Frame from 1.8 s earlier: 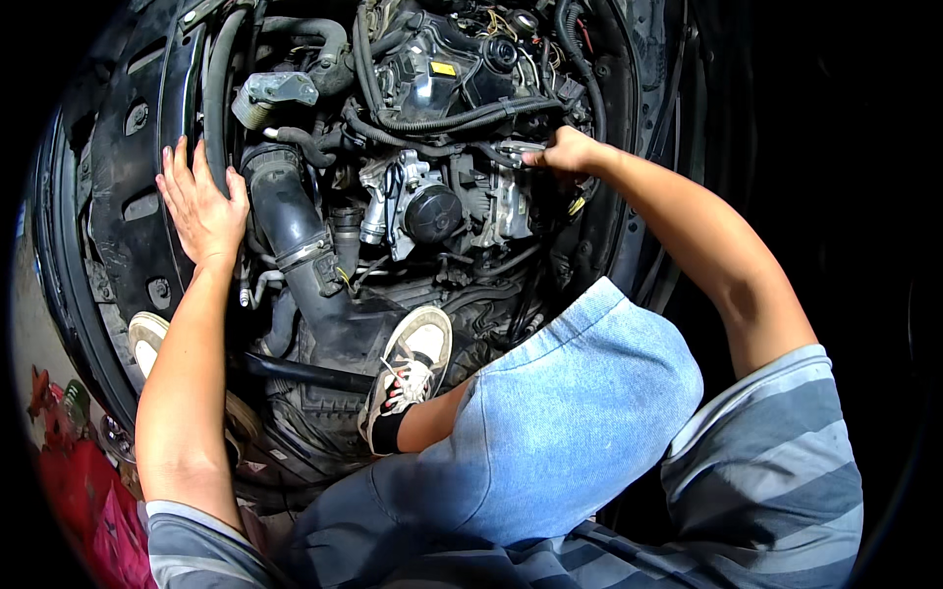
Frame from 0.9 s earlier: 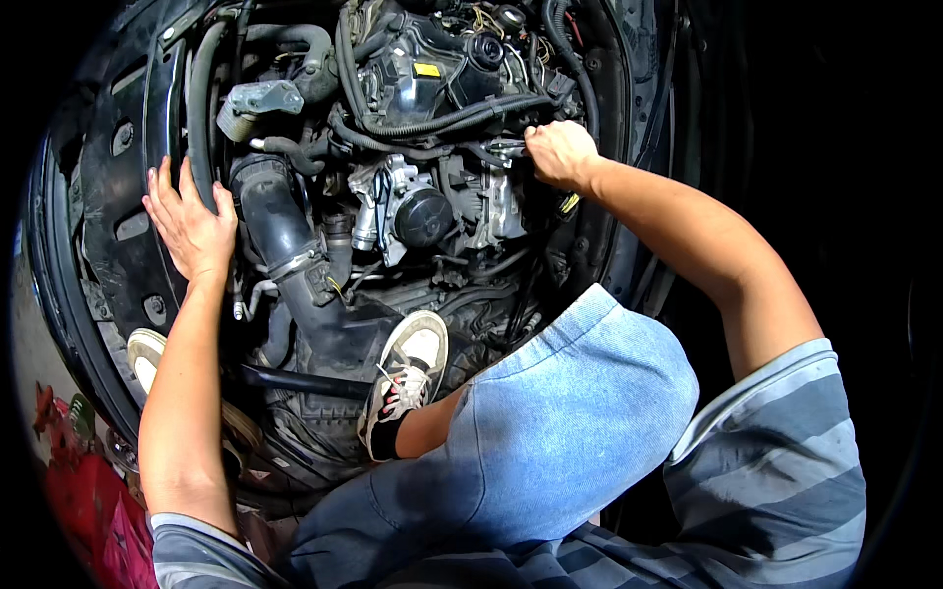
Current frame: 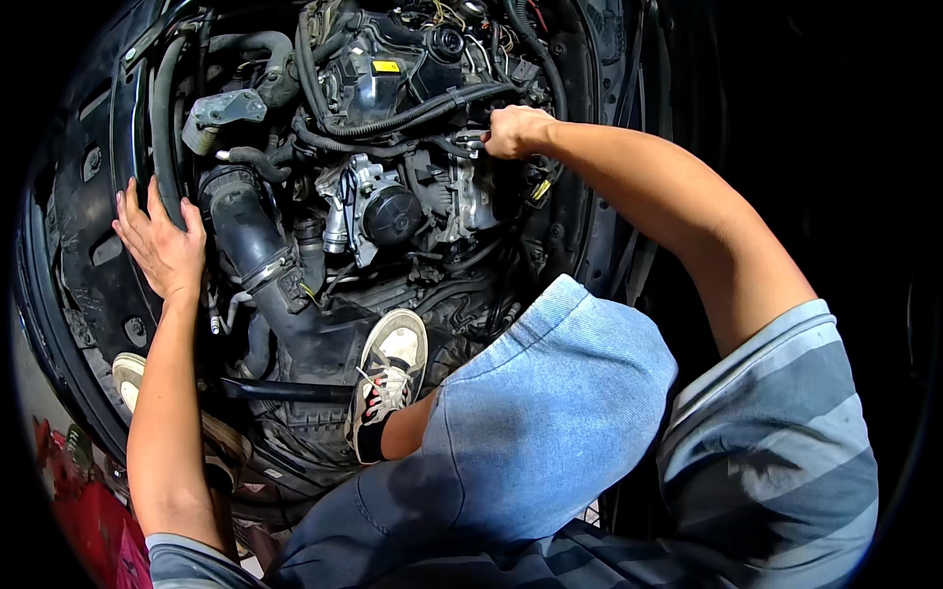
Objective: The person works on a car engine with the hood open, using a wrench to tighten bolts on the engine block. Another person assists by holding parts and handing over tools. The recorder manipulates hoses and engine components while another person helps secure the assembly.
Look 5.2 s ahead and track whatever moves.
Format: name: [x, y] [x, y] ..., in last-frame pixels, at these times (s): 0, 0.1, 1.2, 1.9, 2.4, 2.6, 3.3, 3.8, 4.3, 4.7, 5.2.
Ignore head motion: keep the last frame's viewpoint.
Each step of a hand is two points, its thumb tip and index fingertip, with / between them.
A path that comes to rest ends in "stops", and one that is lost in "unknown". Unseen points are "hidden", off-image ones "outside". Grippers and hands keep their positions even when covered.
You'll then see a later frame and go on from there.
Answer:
black-handled screwdriver: [477, 138] [482, 135] [548, 152] [549, 150] [543, 132] [549, 139] [562, 149] [561, 142] [580, 140] [568, 143] [572, 136]
left hand: [182, 194]/[154, 171] [183, 196]/[154, 173] [164, 204]/[143, 180] [168, 203]/[145, 179] [168, 203]/[144, 178] [168, 206]/[142, 181] [170, 204]/[146, 179] [173, 202]/[148, 177] [184, 201]/[153, 179] stops
right hand: [492, 143]/[502, 137] [492, 145]/[508, 139] [554, 163]/[560, 158] [557, 160]/[563, 157] [562, 133]/[562, 135] [558, 143]/[567, 133] [584, 139]/[591, 153] [583, 130]/[593, 148] [585, 131]/[598, 138] [582, 129]/[598, 142] [580, 125]/[597, 133]

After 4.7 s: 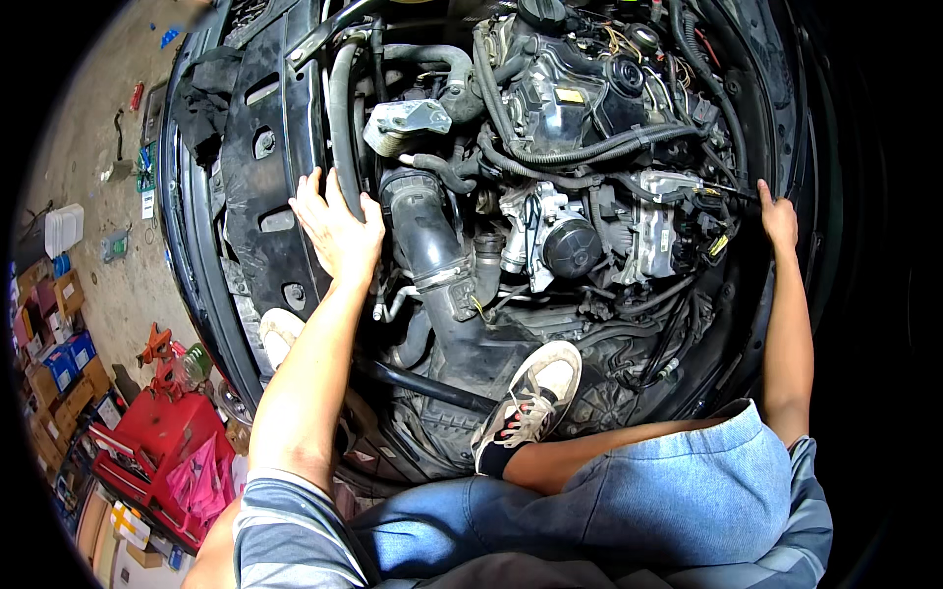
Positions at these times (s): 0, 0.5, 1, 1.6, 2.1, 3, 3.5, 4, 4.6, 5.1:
black-handled screwdriver: [748, 196] [752, 189] [751, 199] [755, 193] [745, 198] [734, 184] [748, 201] [724, 186] stops
right hand: [762, 181]/[776, 198] [760, 177]/[776, 188] [761, 186]/[779, 199] [757, 184]/[768, 200] [751, 189]/[754, 210] [743, 176]/[751, 191] [746, 196]/[749, 207] [746, 202]/[745, 192] [742, 188]/[746, 185] [730, 196]/[738, 190]

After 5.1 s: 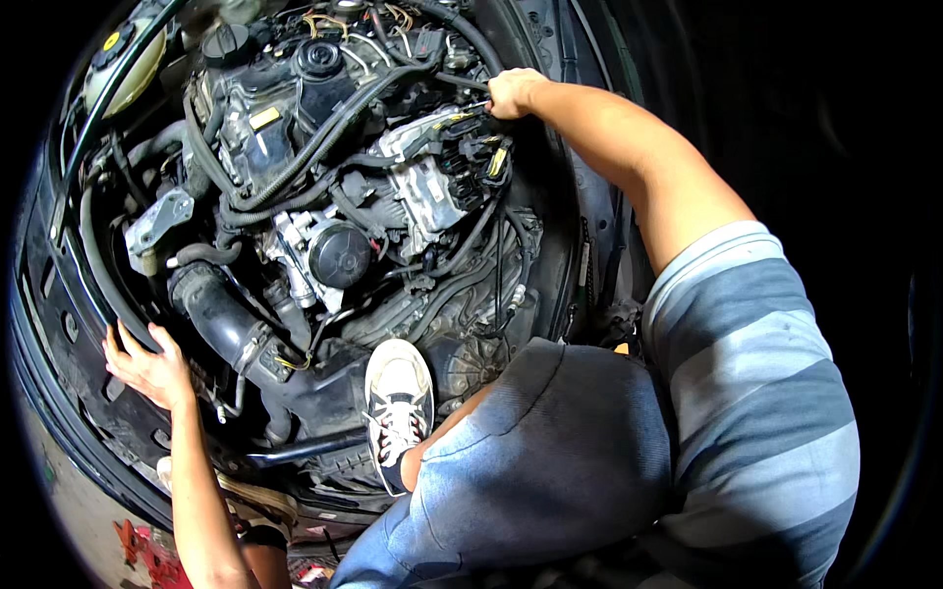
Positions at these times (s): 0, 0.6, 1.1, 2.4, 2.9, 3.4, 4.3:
black-handled screwdriver: [483, 106] [558, 173] [526, 196] [528, 197] [515, 191] [533, 189] [544, 187]
right hand: [494, 110]/[504, 99] [560, 181]/[574, 179] [533, 207]/[549, 203] [533, 209]/[549, 202] [531, 190]/[533, 191] [541, 184]/[547, 185] [554, 184]/[570, 173]

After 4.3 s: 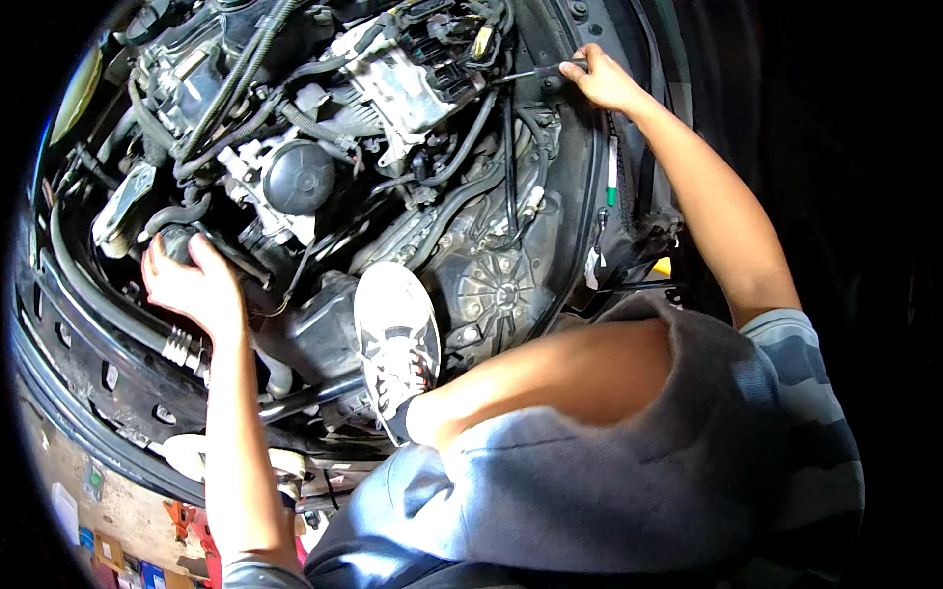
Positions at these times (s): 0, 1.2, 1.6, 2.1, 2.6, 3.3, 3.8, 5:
black-handled screwdriver: [547, 71] [528, 71] [540, 73] [533, 78] [535, 75] [532, 77] [538, 77] [533, 70]
left hand: [197, 234]/[157, 235] [314, 165]/[261, 157] [344, 171]/[330, 138] [335, 171]/[325, 143] [335, 170]/[326, 142] [332, 171]/[323, 146] [339, 171]/[330, 145] [338, 171]/[331, 146]
right hand: [557, 64]/[577, 53] [544, 51]/[566, 76] [557, 55]/[570, 83] [548, 56]/[568, 88] [551, 56]/[575, 68] [547, 60]/[565, 85] [553, 56]/[574, 77] [543, 49]/[567, 58]

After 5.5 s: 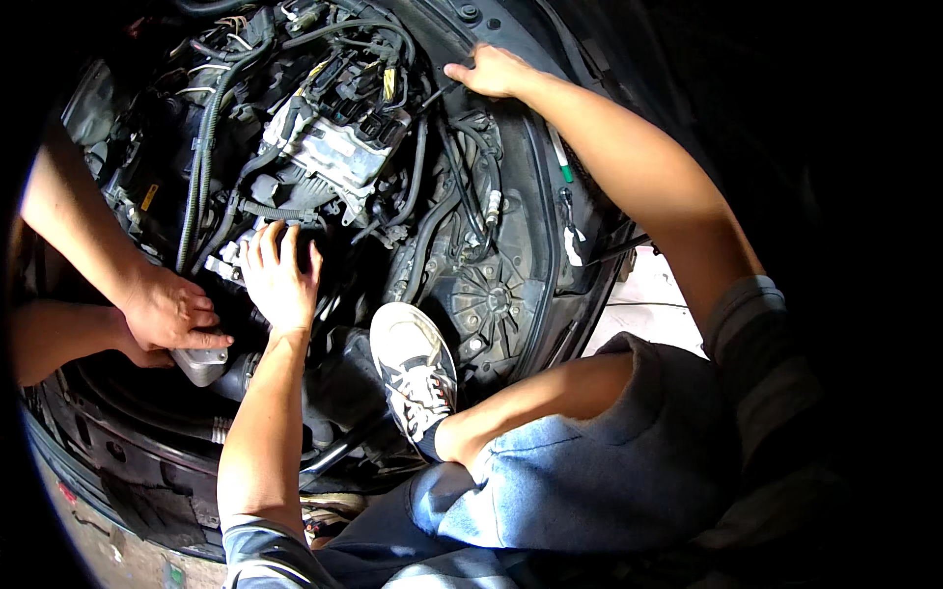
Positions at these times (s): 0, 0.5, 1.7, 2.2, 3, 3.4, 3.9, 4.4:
left hand: [309, 244]/[295, 225] [309, 245]/[294, 227] [309, 246]/[295, 228] [312, 244]/[297, 225] [319, 243]/[303, 226] [317, 243]/[300, 225] [317, 241]/[301, 222] [336, 284]/[305, 269]
right hand: [450, 68]/[476, 56] [453, 66]/[484, 64] [446, 92]/[469, 96] [450, 78]/[474, 89] [459, 92]/[472, 79] stops

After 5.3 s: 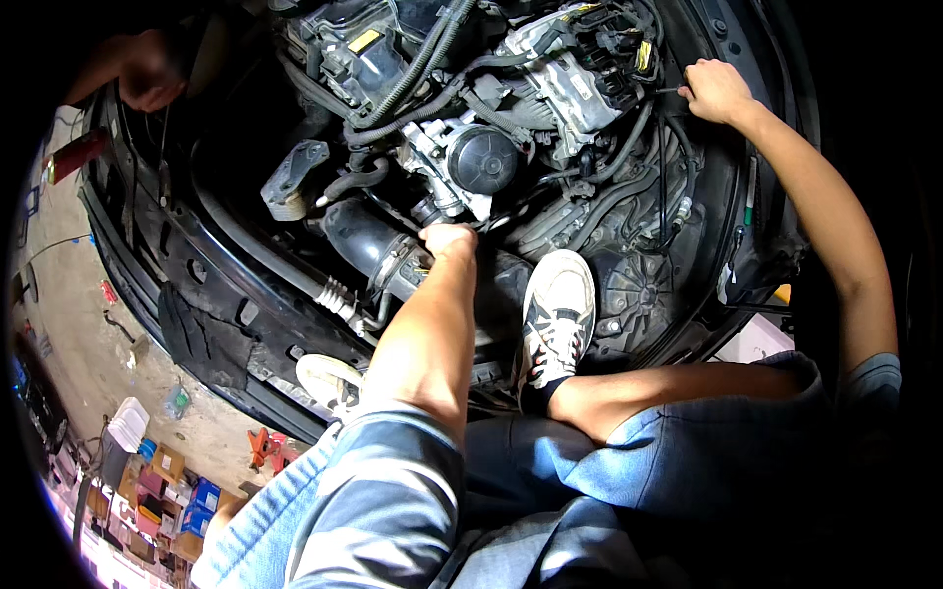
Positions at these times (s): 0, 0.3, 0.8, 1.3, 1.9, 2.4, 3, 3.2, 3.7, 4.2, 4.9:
black-handled screwdriver: [675, 91] [657, 83] [662, 84] [669, 88] [667, 90] [658, 84] [659, 83] [664, 85] [671, 84] [678, 82] [760, 156]
black coolant hose with connector: [438, 224] [424, 230] [454, 227] [463, 226] [476, 228] [460, 229] [452, 219] [453, 212] [444, 213] [444, 220] [434, 221]
left hand: [433, 233]/[425, 239] [441, 241]/[424, 246] [479, 237]/[448, 241] [461, 232]/[463, 232] [468, 223]/[474, 226] [473, 242]/[470, 247] [476, 230]/[469, 236] [474, 224]/[462, 223] [462, 220]/[450, 230] [457, 215]/[450, 228] [458, 221]/[426, 223]
right hand: [683, 88]/[696, 85] [671, 83]/[681, 77] [679, 80]/[684, 72] [685, 80]/[689, 70] [685, 84]/[687, 74] [677, 69]/[674, 56] [680, 70]/[676, 57] [679, 73]/[679, 56] [668, 66]/[670, 54] [696, 78]/[699, 68] [752, 178]/[756, 177]

